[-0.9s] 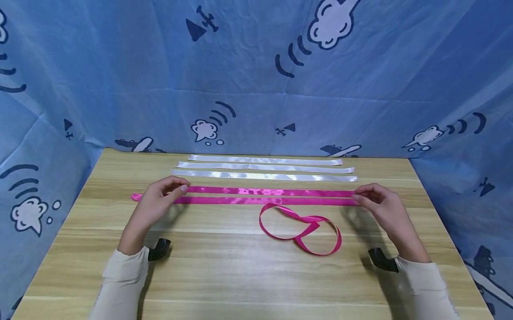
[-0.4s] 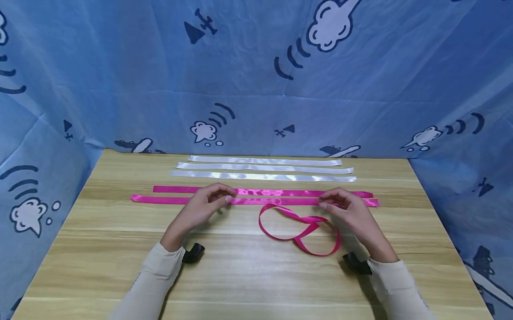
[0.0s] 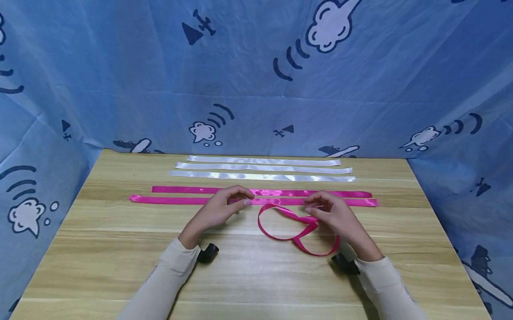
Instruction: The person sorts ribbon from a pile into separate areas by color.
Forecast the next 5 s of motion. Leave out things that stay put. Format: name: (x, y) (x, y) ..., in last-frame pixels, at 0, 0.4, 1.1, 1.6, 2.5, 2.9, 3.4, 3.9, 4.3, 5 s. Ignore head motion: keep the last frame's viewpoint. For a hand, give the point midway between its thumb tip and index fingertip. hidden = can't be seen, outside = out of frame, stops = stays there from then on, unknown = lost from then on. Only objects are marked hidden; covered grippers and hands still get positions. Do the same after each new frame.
pink satin ribbon: (293, 216) (293, 216) (286, 213) (284, 213) (283, 216) (281, 215) (282, 214) (283, 207) (278, 204) (268, 200)
left hand: (261, 200) (272, 199) (281, 203) (284, 206) (288, 215) (285, 218) (279, 216) (269, 210) (252, 204) (208, 197)
right hand: (313, 206) (303, 209) (296, 215) (294, 216) (292, 216) (294, 218) (303, 215) (317, 208) (331, 205) (345, 202)

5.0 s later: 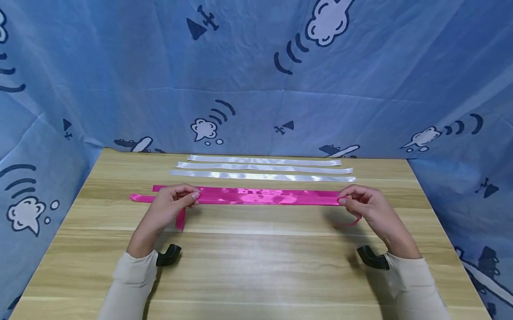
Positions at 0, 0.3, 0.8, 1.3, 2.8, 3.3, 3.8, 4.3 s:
pink satin ribbon: (269, 197) (266, 196) (262, 196) (258, 198) (250, 202) (254, 207) stops
left hand: (209, 195) (196, 193) (180, 191) (165, 192) (138, 197) (146, 201) (154, 203) (157, 203)
right hand: (347, 200) (352, 198) (360, 196) (363, 197) (377, 200) (376, 204) stops

